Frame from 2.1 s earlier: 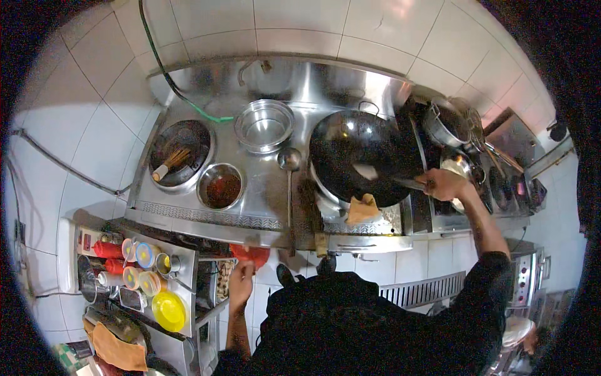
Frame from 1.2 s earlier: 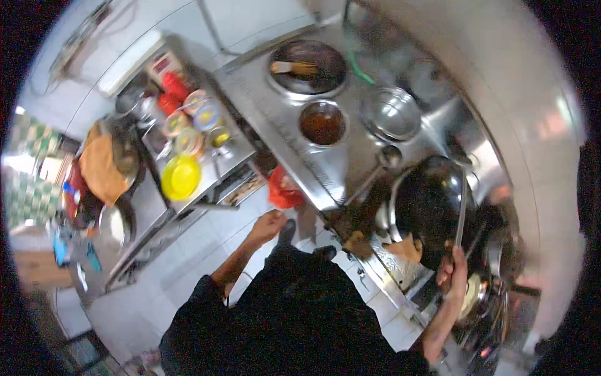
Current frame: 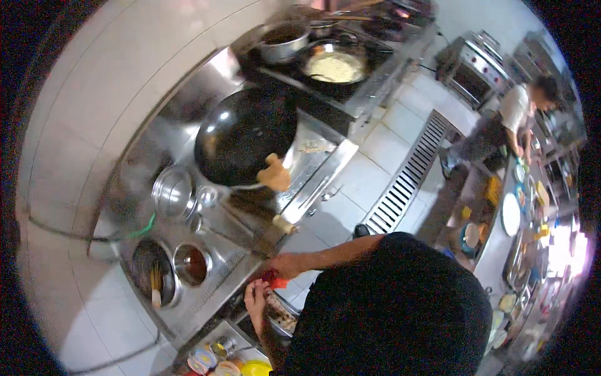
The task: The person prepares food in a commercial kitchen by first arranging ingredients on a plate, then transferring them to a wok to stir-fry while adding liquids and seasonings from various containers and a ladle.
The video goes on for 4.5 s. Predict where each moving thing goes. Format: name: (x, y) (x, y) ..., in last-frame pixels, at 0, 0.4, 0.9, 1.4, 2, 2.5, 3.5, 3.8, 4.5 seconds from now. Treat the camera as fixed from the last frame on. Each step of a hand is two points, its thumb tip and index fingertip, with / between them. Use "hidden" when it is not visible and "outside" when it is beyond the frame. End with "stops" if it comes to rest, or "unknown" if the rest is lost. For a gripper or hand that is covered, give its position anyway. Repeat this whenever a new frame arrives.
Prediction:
blue plate of mixed ingredients: hidden (521, 195) (521, 195) (521, 195) (521, 202) (502, 250) (492, 263) stops
handful of raw shrimp: hidden hidden (524, 197) (524, 197) (526, 204) (512, 252) (500, 266) (503, 266) (507, 248)
left hand: (257, 283)/(263, 282) (333, 229)/(333, 231) (438, 195)/(435, 199) (492, 186)/(487, 188) (511, 183)/(509, 184) (502, 243)/(504, 246) (492, 262)/(495, 262) (492, 265)/(495, 264) (501, 249)/(499, 251)
right hand: (278, 274)/(269, 268) (390, 235)/(389, 233) (484, 225)/(481, 223) (519, 214)/(517, 217) (518, 218)/(517, 219) (490, 267)/(489, 267) (485, 273)/(491, 274) (492, 268)/(495, 270) (490, 270)/(493, 270)

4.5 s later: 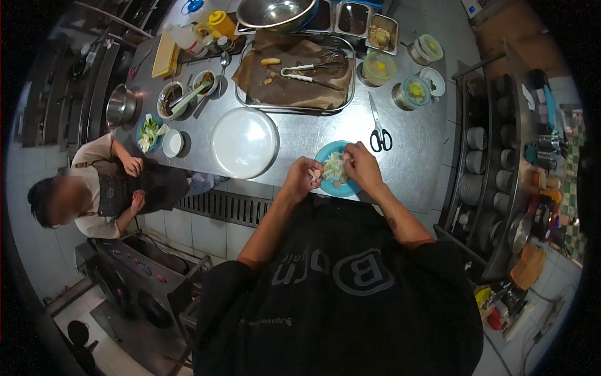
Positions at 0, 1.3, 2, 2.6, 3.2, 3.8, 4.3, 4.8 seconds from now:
handful of raw shrimp: (315, 175) (308, 185) (311, 180) (309, 210) (345, 322) (386, 360) (379, 361) (374, 362)
left hand: (313, 160)/(319, 169) (308, 166)/(313, 178) (309, 163)/(317, 172) (301, 199)/(307, 199) (332, 327)/(335, 325) (385, 363)/(385, 363) outside/(380, 374) (372, 364)/(373, 365)
right hand: (348, 164)/(346, 153) (357, 172)/(347, 158) (354, 170)/(354, 159) (311, 223)/(299, 221) (350, 337)/(345, 343) (389, 371)/(388, 375) (380, 349)/(379, 347) (382, 337)/(379, 334)

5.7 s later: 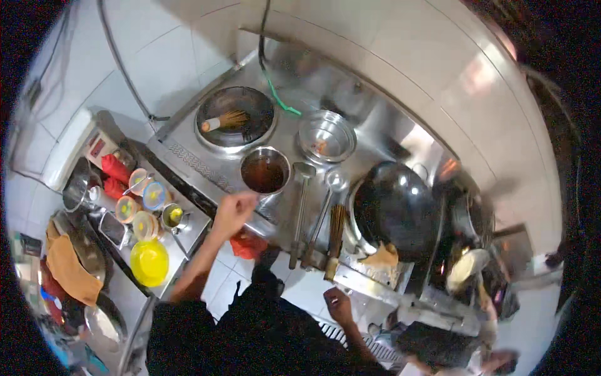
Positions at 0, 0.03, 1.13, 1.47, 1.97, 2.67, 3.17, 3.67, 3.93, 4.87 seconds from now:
long metal wok spatula: (300, 214) (300, 214) (300, 214) (300, 214) (308, 208) (289, 203) (289, 204) (289, 205) (286, 209) (436, 244)
left hand: (259, 197)/(259, 193) (253, 211)/(253, 208) (181, 324)/(186, 327) (211, 321)/(211, 318) (202, 313)/(201, 313) (199, 300)/(200, 301) (202, 313)/(203, 311) (196, 308)/(198, 309) (194, 302)/(195, 302) (225, 307)/(222, 307)
right hand: (328, 295)/(328, 294) (327, 296)/(326, 296) (338, 308)/(345, 305) (304, 275)/(307, 270) (303, 242)/(314, 239) (298, 221)/(301, 221) (299, 226)/(300, 226) (300, 236)/(303, 229) (295, 235)/(297, 234) (443, 265)/(447, 259)

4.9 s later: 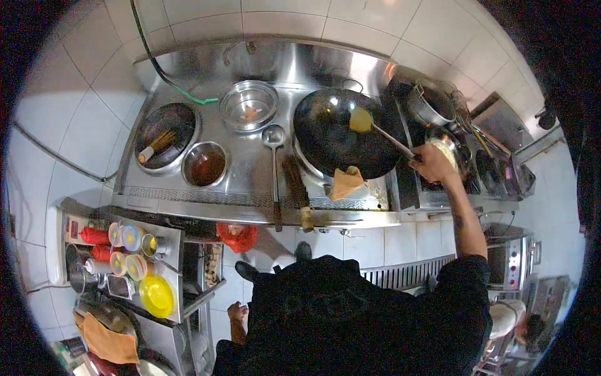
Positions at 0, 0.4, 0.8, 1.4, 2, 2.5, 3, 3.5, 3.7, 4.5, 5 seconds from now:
long metal wok spatula: (392, 141) (393, 147) (323, 151) (230, 169) (388, 163) (359, 147) (360, 143) (382, 153) (401, 151) (360, 128) (292, 129)
left hand: (245, 305)/(243, 306) (247, 306)/(246, 308) (225, 303)/(227, 305) (231, 308)/(234, 310) (228, 307)/(231, 309) (228, 304)/(234, 305) (322, 209)/(320, 205) (342, 176)/(347, 179) (360, 179)/(361, 184) (249, 303)/(251, 303) (235, 304)/(239, 308)
right hand: (411, 159)/(412, 150) (412, 166)/(411, 171) (363, 185)/(355, 177) (259, 181)/(247, 165) (406, 170)/(401, 166) (378, 166)/(377, 162) (388, 154)/(382, 150) (404, 154)/(400, 153) (422, 153)/(417, 150) (390, 140)/(389, 137) (332, 127)/(331, 128)

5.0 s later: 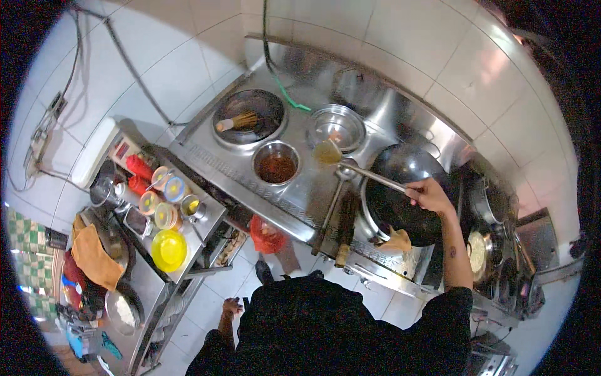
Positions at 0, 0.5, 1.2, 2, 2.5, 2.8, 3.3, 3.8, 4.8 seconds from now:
long metal wok spatula: (374, 176) (323, 160) (441, 228) (416, 176) (328, 164) (340, 180) (431, 218) (434, 224) hidden
left hand: (235, 293)/(236, 298) (234, 305)/(236, 307) (240, 312)/(238, 310) (250, 312)/(253, 317) (247, 312)/(243, 311) (244, 316)/(247, 315) (238, 305)/(236, 306) (166, 219)/(161, 219) (159, 244)/(158, 240)
right hand: (407, 191)/(406, 191) (357, 176)/(351, 164) (466, 242)/(465, 236) (445, 198)/(442, 192) (366, 184)/(360, 174) (379, 199)/(377, 190) (442, 240)/(436, 250) (441, 253)/(441, 257) (175, 195)/(172, 166)

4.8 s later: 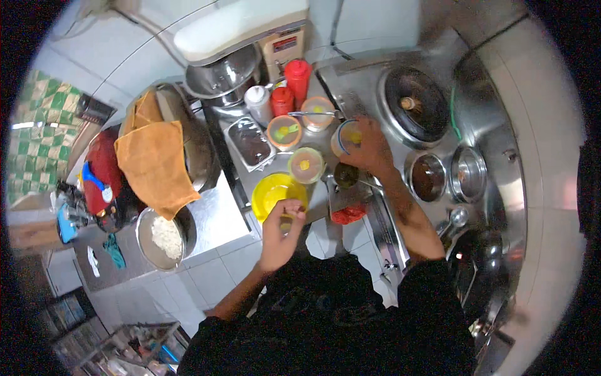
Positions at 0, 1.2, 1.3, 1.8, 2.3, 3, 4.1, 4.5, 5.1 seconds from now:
clear plastic tub of minced garlic: (351, 140) (427, 292) (428, 290) (456, 286) (460, 280) (461, 270) (457, 270) (447, 269) (383, 229)
round blue plastic lid: (352, 137) (458, 290) (460, 293) (471, 272) (473, 268) (473, 257) (467, 256) (456, 252) (397, 235)
small purple plastic spoon: hidden (424, 293) (424, 290) (464, 293) (470, 292) (478, 286) (480, 288) (461, 276) (381, 231)
left hand: (302, 215)/(298, 204) (441, 269)/(438, 280) (440, 264)/(439, 278) (462, 269)/(464, 271) (467, 262)/(466, 267) (466, 254)/(466, 255) (460, 255)/(460, 256) (445, 251)/(451, 258) (369, 206)/(390, 213)
right hand: (341, 154)/(356, 117) (455, 296)/(455, 282) (459, 298)/(459, 288) (461, 301)/(464, 298) (471, 296)/(471, 292) (480, 293)/(477, 294) (485, 292)/(480, 294) (466, 285)/(464, 280) (398, 246)/(398, 201)

